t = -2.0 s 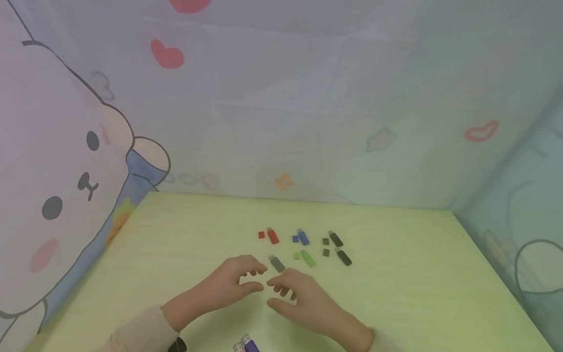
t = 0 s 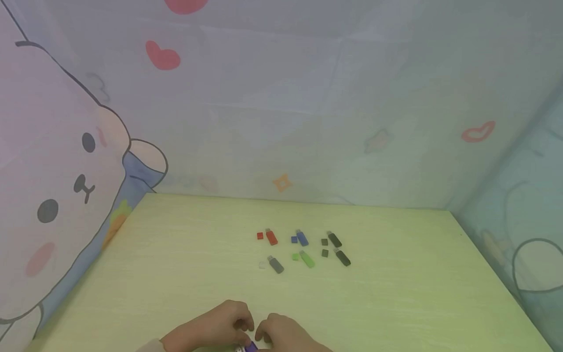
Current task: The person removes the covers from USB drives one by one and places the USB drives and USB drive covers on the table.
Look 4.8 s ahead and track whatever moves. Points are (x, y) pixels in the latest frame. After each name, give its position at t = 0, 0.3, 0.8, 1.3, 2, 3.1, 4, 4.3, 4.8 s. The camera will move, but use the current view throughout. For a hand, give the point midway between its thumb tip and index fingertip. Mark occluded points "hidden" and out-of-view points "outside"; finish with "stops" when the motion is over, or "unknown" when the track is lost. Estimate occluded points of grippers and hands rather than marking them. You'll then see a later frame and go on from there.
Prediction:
purple USB drive: (252, 347) (253, 346) (260, 340) (263, 339) (270, 328) (286, 333) (288, 333) (289, 332) (295, 311)
clear USB drive cover: hidden (248, 341) (252, 336) (253, 335) (261, 324) (277, 330) (279, 330) (277, 328) (273, 317)
left hand: (252, 329) (252, 329) (252, 329) (253, 329) (259, 317) (276, 324) (277, 322) (275, 320) (274, 311)
right hand: (256, 337) (257, 334) (262, 332) (263, 334) (266, 322) (279, 331) (279, 329) (278, 327) (287, 307)

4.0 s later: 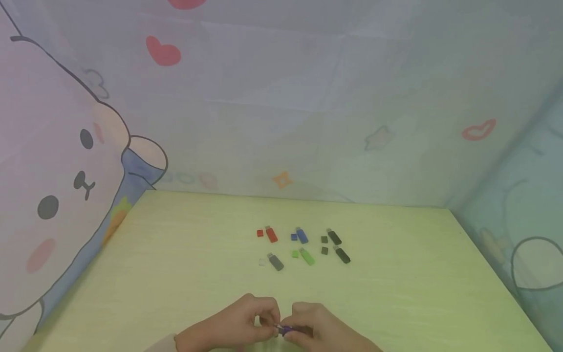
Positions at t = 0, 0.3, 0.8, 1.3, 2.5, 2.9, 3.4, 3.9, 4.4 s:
purple USB drive: (287, 330) (287, 329) (294, 308) (298, 279) (298, 267) (298, 271) (298, 276) stops
clear USB drive cover: (278, 328) (276, 325) (272, 315) (274, 288) (279, 272) (282, 272) (282, 278) (284, 283) (284, 284)
left hand: (276, 319) (274, 317) (273, 309) (275, 285) (279, 266) (281, 265) (282, 270) (282, 274) (282, 276)
right hand: (278, 326) (277, 324) (286, 304) (292, 277) (295, 262) (295, 264) (295, 269) stops

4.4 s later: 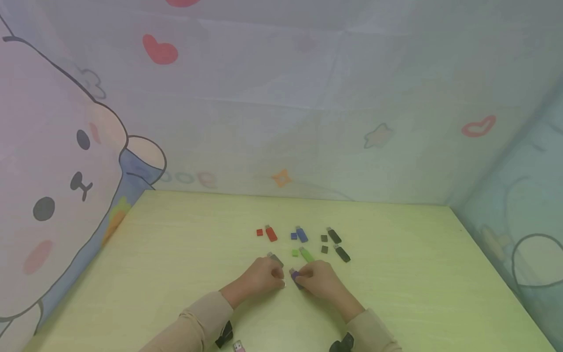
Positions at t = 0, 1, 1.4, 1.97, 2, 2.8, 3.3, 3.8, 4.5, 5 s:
left hand: (282, 276) (279, 270) (273, 265) (264, 273) (263, 275) (248, 314) (243, 328) (243, 331) (243, 334) (241, 336)
right hand: (294, 272) (297, 268) (296, 256) (273, 273) (271, 276) (251, 326) (250, 337) (246, 339) stops

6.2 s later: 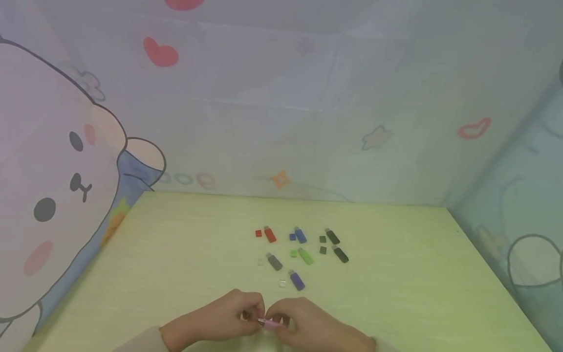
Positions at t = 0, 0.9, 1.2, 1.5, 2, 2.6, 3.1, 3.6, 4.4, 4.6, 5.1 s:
pink USB drive: (271, 324) (290, 325) (292, 328) (293, 330) (294, 331) (296, 333) (303, 327) (314, 306) (335, 252) (335, 245) (336, 245)
clear USB drive cover: (262, 322) (282, 323) (284, 326) (285, 328) (286, 329) (288, 331) (287, 325) (284, 305) (297, 252) (302, 246) (310, 245)
left hand: (261, 316) (282, 317) (283, 321) (284, 322) (285, 322) (286, 323) (286, 318) (284, 303) (294, 252) (299, 245) (308, 242)
right hand: (266, 318) (283, 322) (286, 326) (287, 328) (287, 327) (287, 327) (293, 320) (305, 300) (325, 248) (326, 242) (326, 240)

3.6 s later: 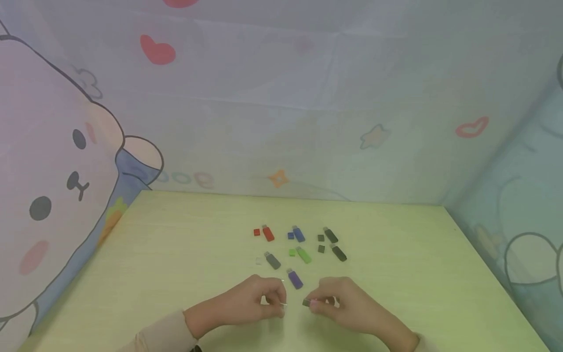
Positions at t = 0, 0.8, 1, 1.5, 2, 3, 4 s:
pink USB drive: (312, 304) (333, 251) (334, 244) (334, 244) (333, 248) (329, 261) (327, 265)
clear USB drive cover: (282, 304) (296, 251) (300, 245) (309, 244) (315, 253) (316, 265) (315, 269)
left hand: (282, 302) (292, 251) (297, 244) (306, 241) (312, 250) (313, 261) (309, 266)
right hand: (303, 298) (323, 247) (324, 241) (324, 238) (325, 241) (322, 255) (322, 259)

